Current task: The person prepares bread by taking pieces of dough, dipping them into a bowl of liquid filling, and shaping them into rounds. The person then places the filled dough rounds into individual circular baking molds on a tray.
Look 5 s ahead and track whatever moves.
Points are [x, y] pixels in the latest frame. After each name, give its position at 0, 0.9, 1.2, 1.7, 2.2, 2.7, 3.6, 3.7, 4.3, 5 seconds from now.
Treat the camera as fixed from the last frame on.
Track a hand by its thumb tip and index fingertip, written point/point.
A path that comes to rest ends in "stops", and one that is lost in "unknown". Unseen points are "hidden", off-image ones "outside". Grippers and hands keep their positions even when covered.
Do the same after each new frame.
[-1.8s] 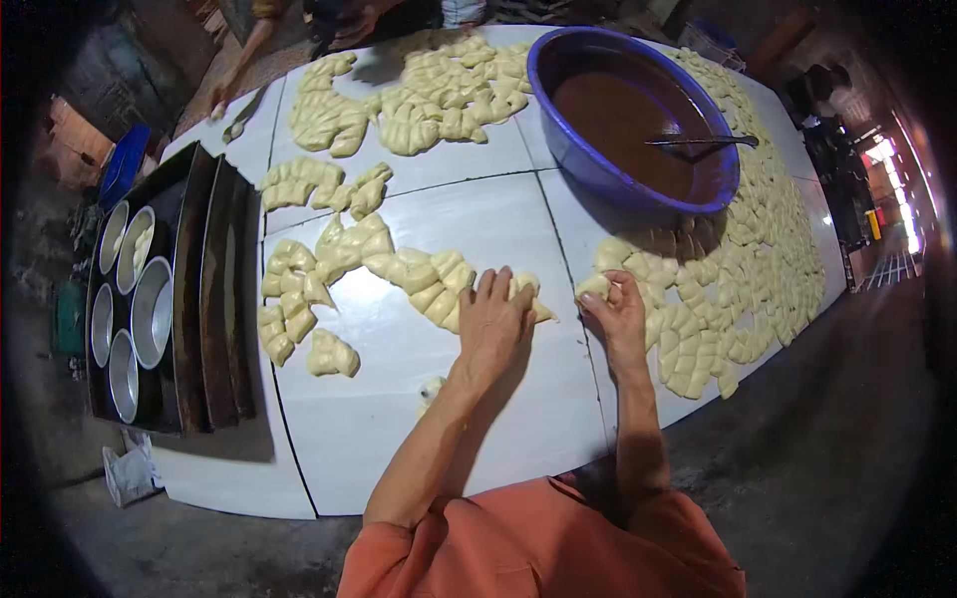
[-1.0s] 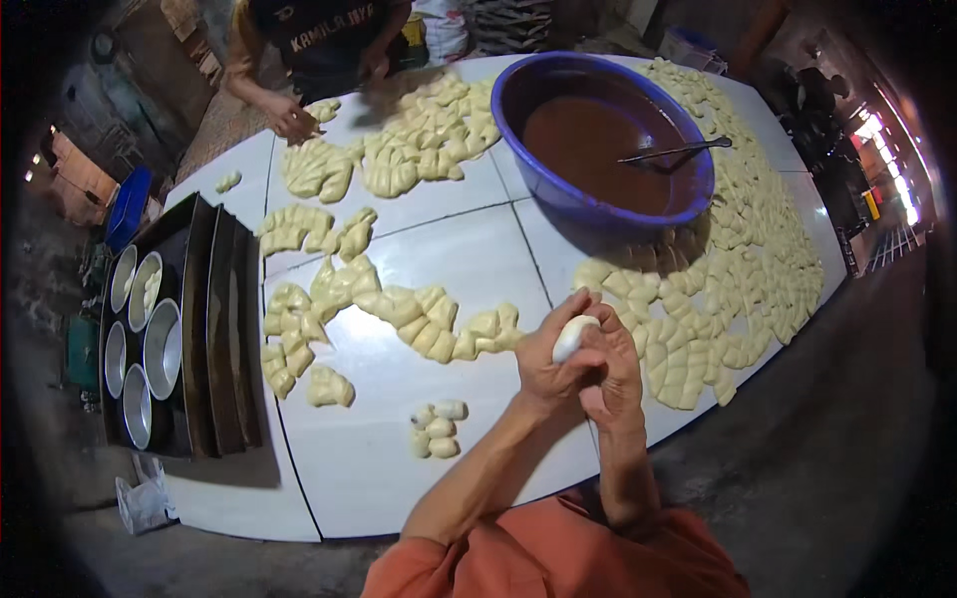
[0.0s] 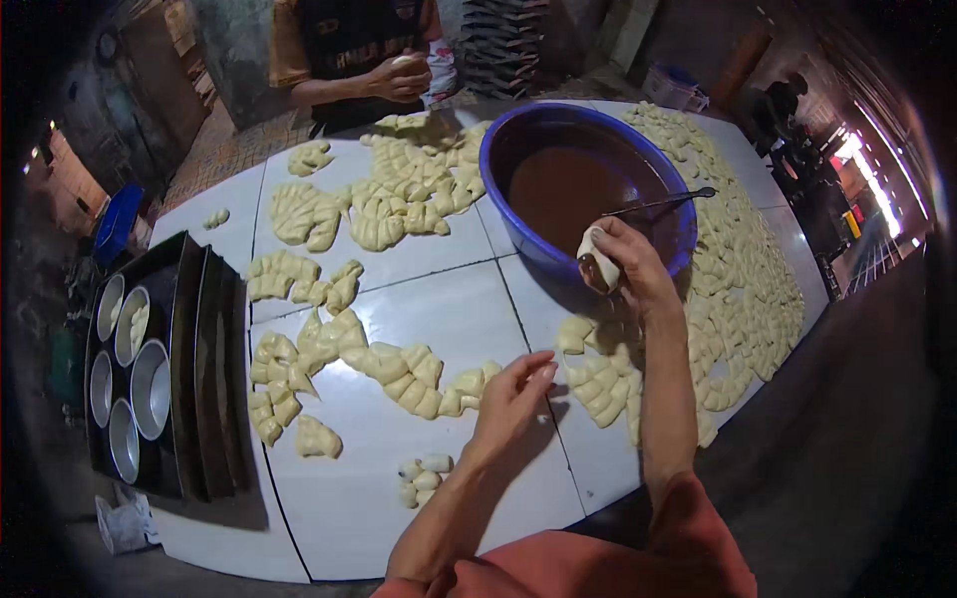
cluster of filled dough rounds: [423, 480] [423, 480] [423, 480] [423, 480] [423, 480] [427, 479] [403, 487] [384, 487] [177, 383] [161, 390]
small pale dough piece: [598, 259] [487, 395] [470, 409] [470, 432] [472, 478] hidden hidden hidden hidden hidden
left hand: [550, 368]/[550, 357] [474, 381]/[475, 369] [462, 387]/[467, 382] [467, 426]/[480, 415] [385, 476]/[377, 455] [422, 492]/[407, 464] [410, 505]/[385, 460] [393, 507]/[367, 460] [184, 401]/[175, 364] [148, 450]/[121, 408]
right hand: [595, 231]/[593, 236] [481, 391]/[478, 387] [474, 423]/[465, 397] [471, 416]/[480, 406] [477, 476]/[476, 448] [449, 485]/[447, 452] [423, 475]/[407, 458] [407, 475]/[391, 457] [179, 363]/[178, 348] [459, 320]/[468, 306]

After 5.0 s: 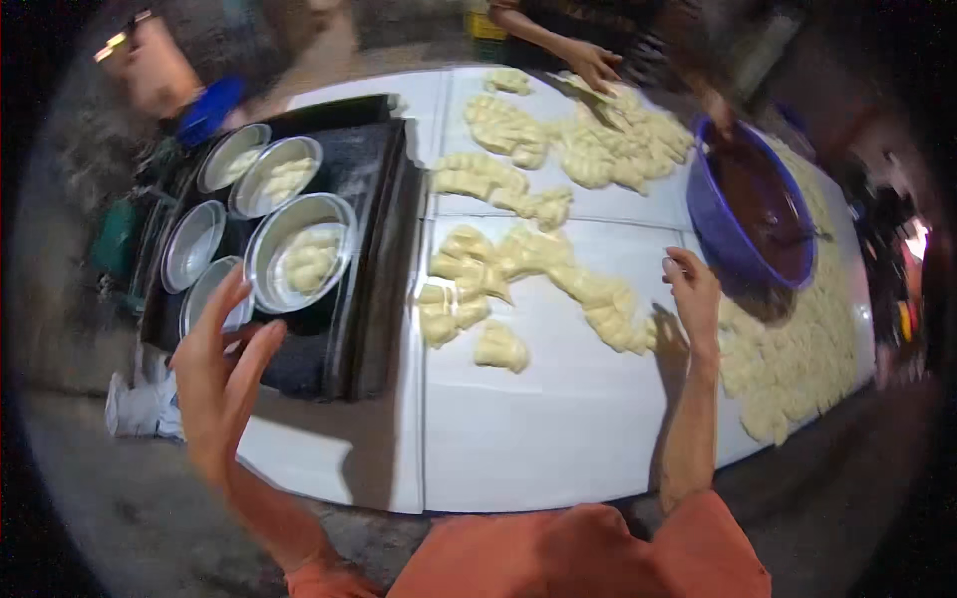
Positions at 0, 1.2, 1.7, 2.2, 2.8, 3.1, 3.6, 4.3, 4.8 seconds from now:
small pale dough piece: hidden [679, 300] [703, 315] [740, 288] [748, 241] [758, 263] [654, 325] [620, 339] [622, 352]
left hand: [277, 333]/[245, 269] [674, 297]/[657, 274] [683, 301]/[671, 278] [732, 333]/[715, 299] [683, 338]/[670, 326] [717, 312]/[712, 306] [634, 325]/[633, 320] [613, 331]/[610, 327] [612, 352]/[607, 343]
right hand: [665, 266]/[665, 256] [665, 309]/[661, 288] [693, 318]/[693, 308] [760, 270]/[754, 270] [743, 243]/[739, 245] [762, 245]/[756, 250] [646, 344]/[658, 307] [622, 342]/[624, 330] [620, 371]/[623, 346]

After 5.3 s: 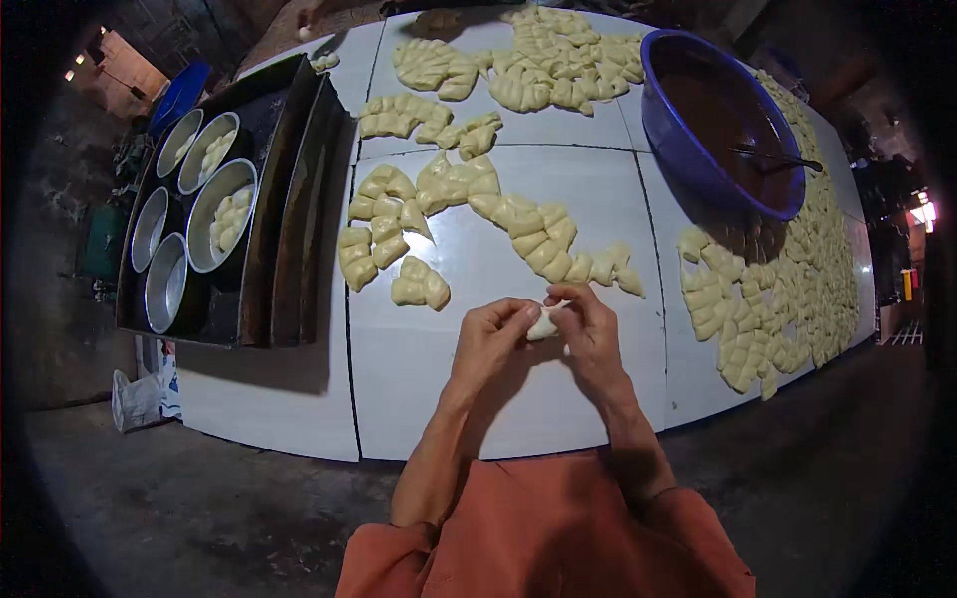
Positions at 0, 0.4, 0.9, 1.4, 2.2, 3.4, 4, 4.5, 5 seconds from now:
small pale dough piece: [543, 323] [539, 342] stops
small pale dough piece: hidden [598, 269] [640, 255] [697, 261] [713, 246] [680, 207] [568, 248] [563, 254] [543, 304]
left hand: [535, 312]/[541, 315] [533, 351]/[529, 328] [627, 279]/[610, 243] [617, 279]/[615, 268] [719, 262]/[699, 200] [658, 208]/[670, 214] [562, 230]/[556, 224] [552, 254]/[555, 241] [535, 291]/[541, 292]
right hand: [551, 309]/[554, 309] [587, 300]/[591, 287] [642, 251]/[641, 242] [692, 261]/[689, 249] [698, 242]/[698, 223] [690, 178]/[686, 180] [569, 245]/[565, 238] [560, 260]/[566, 244] [553, 304]/[552, 291]

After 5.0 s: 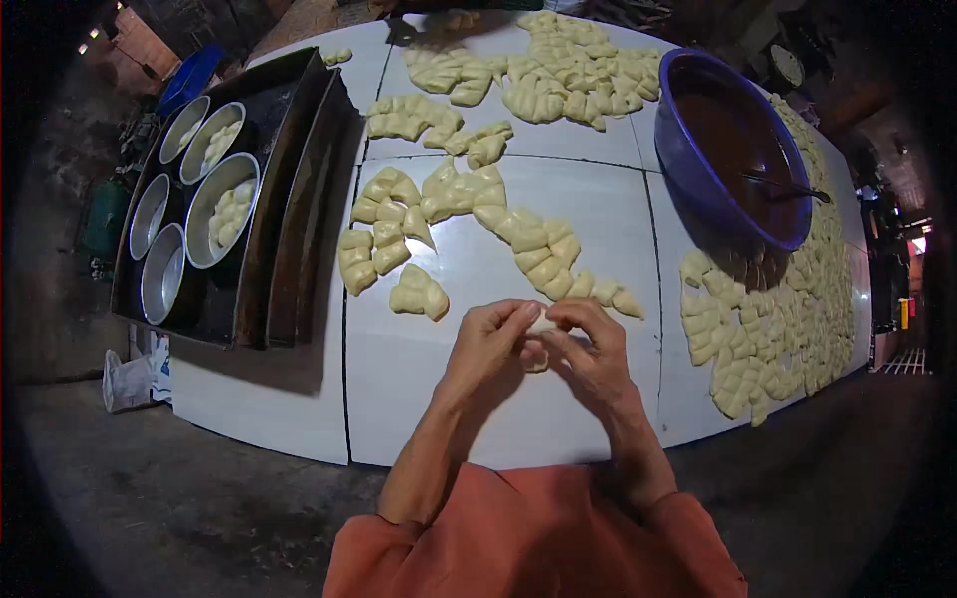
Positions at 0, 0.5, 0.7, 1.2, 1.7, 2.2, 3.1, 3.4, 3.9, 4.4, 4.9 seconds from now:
small pale dough piece: [604, 292] [599, 293] [647, 278] [642, 284] [637, 290] [657, 270] [715, 184] [707, 168] [627, 226] [544, 247] [536, 266]
left hand: [534, 309]/[539, 309] [567, 309]/[564, 278] [597, 305]/[591, 276] [639, 278]/[628, 266] [634, 286]/[629, 278] [682, 281]/[665, 225] [624, 261]/[620, 247] [634, 276]/[630, 264] [613, 233]/[626, 229] [531, 243]/[528, 235] [530, 236]/[534, 239]
right hand: [551, 323]/[551, 310] [603, 298]/[611, 278] [640, 275]/[640, 264] [653, 277]/[642, 271] [648, 284]/[647, 269] [671, 266]/[669, 251] [707, 171]/[702, 176] [706, 155]/[701, 161] [641, 194]/[636, 193] [545, 260]/[552, 226] [541, 281]/[537, 258]

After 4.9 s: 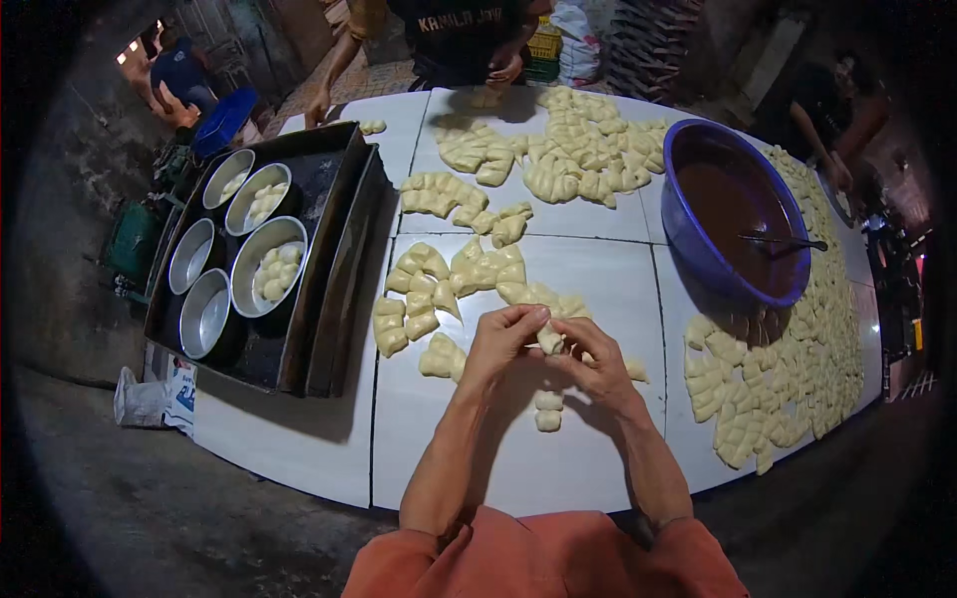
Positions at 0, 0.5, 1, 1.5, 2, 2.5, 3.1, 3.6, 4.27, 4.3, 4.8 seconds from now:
small pale dough piece: [550, 338] [550, 350] [570, 381] [558, 419] stops
small pale dough piece: hidden hidden [591, 353] [591, 353] [582, 352] [633, 382] [661, 368] [728, 249] [661, 331] [652, 336] [572, 353]
left hand: [545, 312]/[549, 314] [547, 338]/[559, 329] [539, 367]/[543, 359] [550, 440]/[555, 403] [562, 378]/[572, 349] [628, 388]/[612, 367] [675, 377]/[661, 323] [630, 365]/[628, 347] [647, 333]/[660, 330] [634, 337]/[648, 335] [567, 357]/[565, 344]
right hand: [554, 352]/[552, 331] [563, 333]/[567, 333] [581, 392]/[579, 368] [562, 419]/[562, 403] [592, 362]/[593, 348] [647, 379]/[630, 371] [660, 373]/[661, 347] [730, 238]/[729, 241] [675, 309]/[673, 298] [664, 319]/[662, 307] [575, 365]/[577, 347]

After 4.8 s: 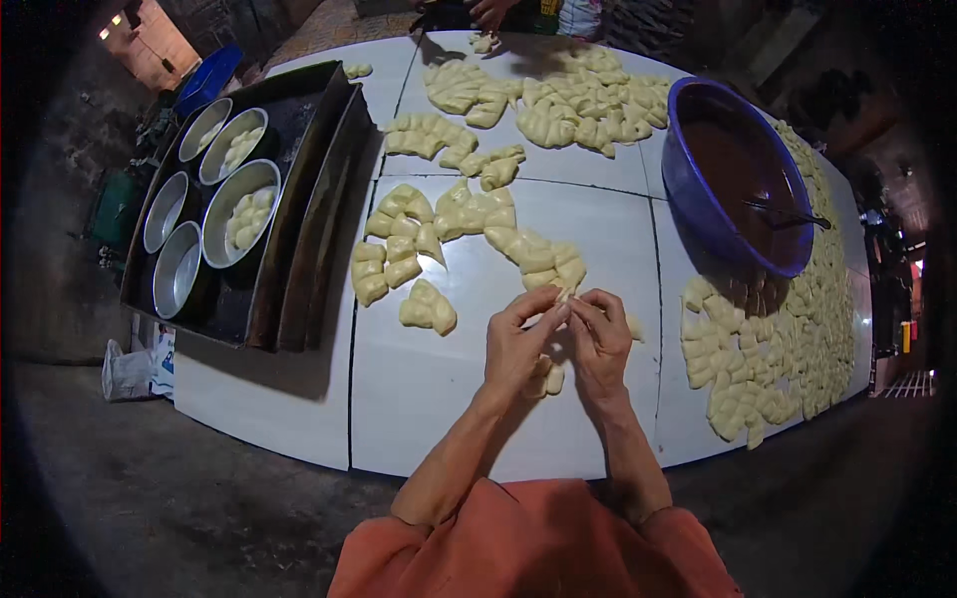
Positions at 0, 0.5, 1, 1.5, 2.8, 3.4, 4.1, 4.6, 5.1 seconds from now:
small pale dough piece: [565, 305] [552, 312] [522, 333] [537, 365] hidden hidden hidden hidden hidden
small pale dough piece: hidden hidden hidden [560, 308] [646, 328] [737, 212] [716, 262] [604, 299] [574, 313]
left hand: [560, 309]/[557, 295] [547, 310]/[547, 300] [516, 333]/[527, 327] [514, 385]/[508, 371] [650, 339]/[636, 289] [675, 315]/[656, 268] [681, 303]/[682, 292] [593, 299]/[594, 291] [582, 289]/[581, 291]
right hand: [568, 318]/[571, 298] [550, 330]/[552, 304] [529, 338]/[532, 318] [550, 334]/[557, 311] [651, 337]/[656, 320] [741, 199]/[737, 202] [727, 232]/[720, 236] [600, 320]/[612, 284] [578, 332]/[574, 314]

